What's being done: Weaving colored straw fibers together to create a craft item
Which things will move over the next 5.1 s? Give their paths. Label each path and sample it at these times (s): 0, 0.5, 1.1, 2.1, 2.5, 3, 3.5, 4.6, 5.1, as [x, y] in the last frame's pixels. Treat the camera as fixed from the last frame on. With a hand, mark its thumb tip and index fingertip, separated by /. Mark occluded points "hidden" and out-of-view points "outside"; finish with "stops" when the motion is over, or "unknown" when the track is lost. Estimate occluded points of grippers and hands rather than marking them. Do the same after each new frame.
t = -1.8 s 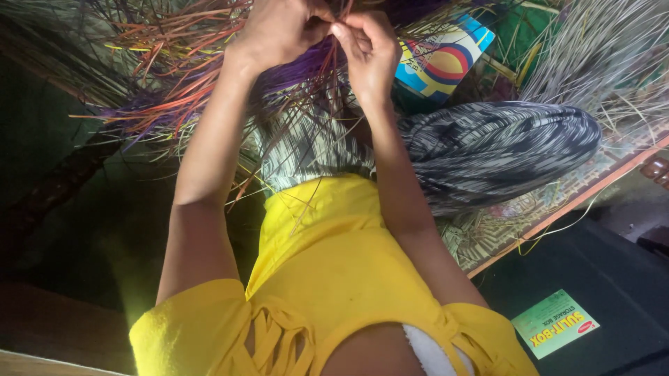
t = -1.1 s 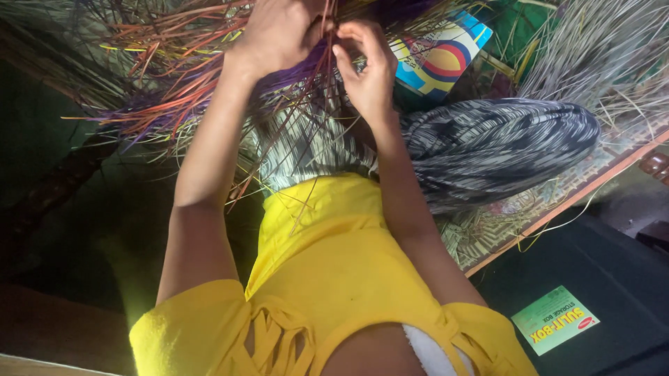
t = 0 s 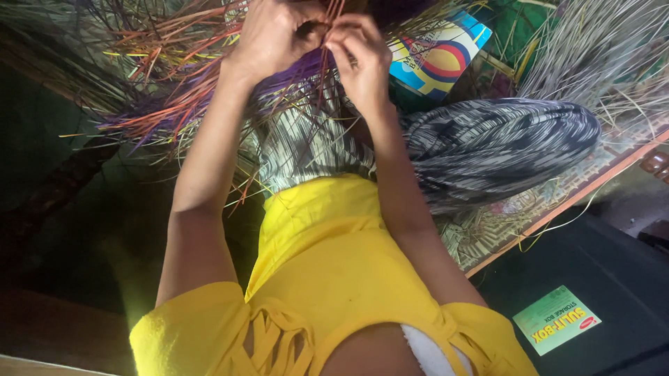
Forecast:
small woven bunch of red-orange straws: [328, 27] [326, 24] [326, 22] [330, 27] [333, 28] [327, 23] [329, 25] [343, 32] [343, 34]
left hand: [313, 31]/[324, 30] [318, 28]/[323, 27] [317, 21]/[306, 24] [323, 28]/[318, 22] [334, 30]/[311, 17] [328, 37]/[313, 20] [326, 30]/[313, 23] [334, 52]/[346, 32] [336, 36]/[331, 32]
right hand: [331, 38]/[333, 39] [338, 40]/[344, 34] [332, 41]/[324, 35] [334, 31]/[329, 23] [339, 34]/[338, 23] [338, 29]/[335, 19] [336, 33]/[334, 18] [332, 53]/[343, 22] [385, 16]/[386, 11]

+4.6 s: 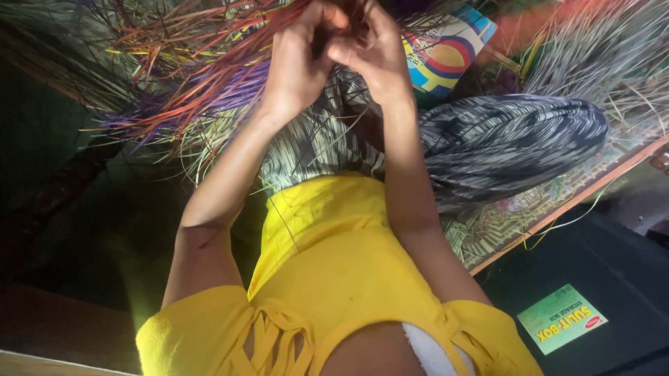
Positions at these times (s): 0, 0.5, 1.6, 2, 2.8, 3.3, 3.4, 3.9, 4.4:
small woven bunch of red-orange straws: [341, 27] [341, 29] [344, 54] [349, 47] [350, 38] [350, 29] [351, 30] [363, 39] [362, 33]
left hand: [332, 48]/[343, 26] [334, 31]/[329, 27] [335, 110]/[317, 54] [341, 45]/[339, 47] [345, 52]/[349, 39] [348, 45]/[349, 37] [352, 44]/[352, 30] [365, 49]/[356, 59] [359, 37]/[364, 43]
right hand: [329, 48]/[341, 17] [384, 10]/[384, 4] [378, 13]/[373, 17] [363, 18]/[369, 7] [357, 15]/[360, 13] outside [355, 34]/[370, 26] [381, 15]/[381, 10] [390, 6]/[389, 7]

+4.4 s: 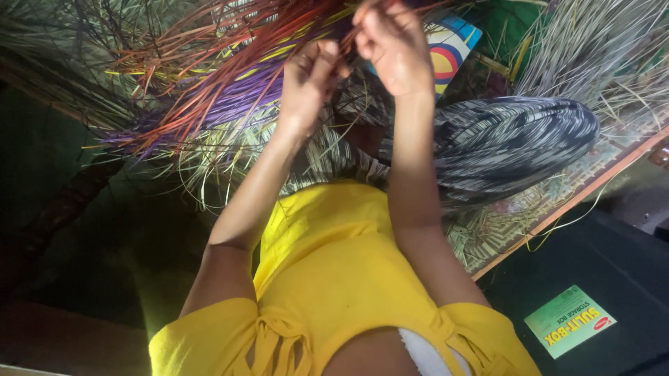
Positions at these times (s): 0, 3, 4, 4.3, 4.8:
small woven bunch of red-orange straws: [341, 44] outside [383, 5] [365, 8] [296, 67]
left hand: [338, 48]/[344, 53] outside [384, 7]/[385, 10] outside/[358, 24] [285, 73]/[285, 78]
right hand: [366, 17]/[366, 18] outside outside/[399, 7] outside [369, 31]/[370, 28]

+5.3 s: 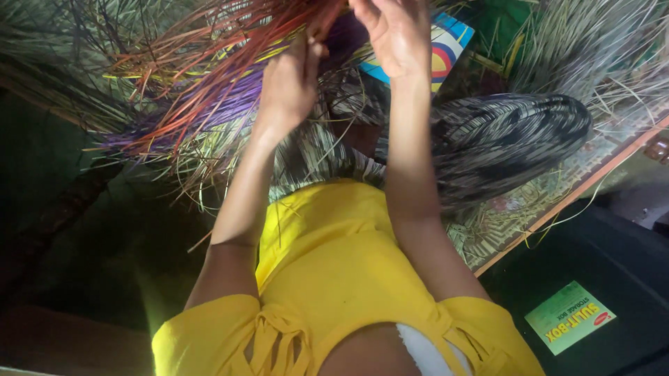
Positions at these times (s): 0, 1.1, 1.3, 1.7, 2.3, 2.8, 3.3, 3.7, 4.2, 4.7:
small woven bunch of red-orange straws: [317, 38] [295, 35] [303, 36] [300, 38] [300, 40] [311, 33] [320, 28] [315, 23] [313, 19] [311, 25]
single red straw strand: hidden hidden hidden hidden [531, 65] [288, 21] outside hidden hidden hidden
left hand: [318, 47]/[317, 43] [302, 37]/[311, 53] [312, 38]/[319, 52] [309, 43]/[316, 54] [309, 48]/[302, 58] [309, 41]/[314, 29] [318, 39]/[315, 31] [316, 26]/[318, 7] [305, 27]/[315, 17] [308, 30]/[314, 16]
right hand: outside [375, 8]/[372, 14] [375, 31]/[355, 28] outside [575, 76]/[606, 77] [330, 30]/[321, 24] [329, 28]/[325, 15] [326, 30]/[319, 16] [322, 32]/[316, 17] [322, 37]/[316, 21]

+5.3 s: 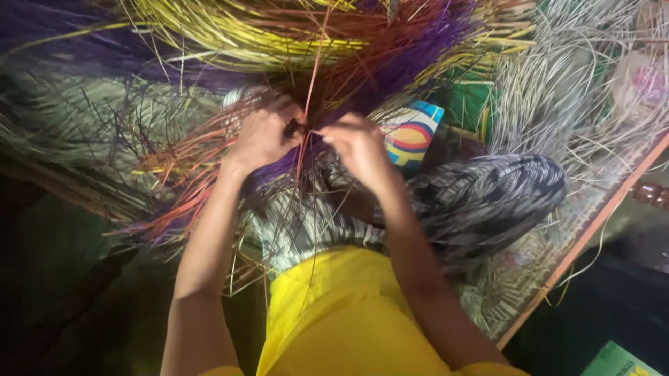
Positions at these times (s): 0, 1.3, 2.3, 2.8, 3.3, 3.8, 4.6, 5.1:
small woven bunch of red-orange straws: [306, 132] [302, 138] [299, 137] [298, 137] [295, 136] stops
left hand: [302, 137]/[302, 122] [297, 136]/[301, 128] [292, 134]/[299, 138] [290, 137]/[300, 134] [287, 135]/[294, 132] [292, 136]/[297, 132] [285, 134]/[296, 129] [290, 133]/[290, 128]
right hand: [329, 138]/[324, 136] [308, 143]/[307, 135] [303, 141]/[308, 136] [301, 136]/[299, 135] [298, 139]/[297, 136] [291, 150]/[293, 144] [295, 133]/[301, 119] [297, 142]/[291, 142]

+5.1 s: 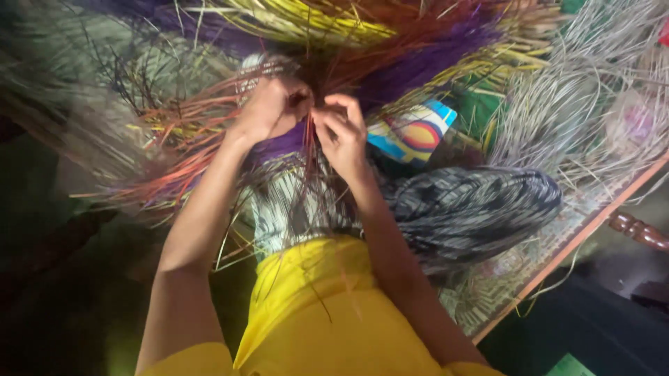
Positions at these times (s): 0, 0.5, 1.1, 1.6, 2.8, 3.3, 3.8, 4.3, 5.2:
small woven bunch of red-orange straws: [311, 110] [318, 103] [316, 104] [317, 107] [327, 104] [330, 101] [337, 102] [338, 102] [341, 97]
left hand: [311, 106]/[312, 102] [314, 106]/[313, 108] [317, 98]/[320, 93] [318, 108]/[318, 100] [322, 121]/[314, 91] [332, 115]/[324, 89] [331, 100]/[328, 95] [330, 100]/[327, 102] [346, 106]/[340, 97]
right hand: [318, 117]/[312, 115] [323, 99]/[322, 91] [313, 121]/[316, 108] [318, 119]/[336, 92] [341, 94]/[359, 99] [335, 108]/[329, 104] [340, 105]/[342, 94] [343, 109]/[340, 98] [339, 112]/[343, 91]

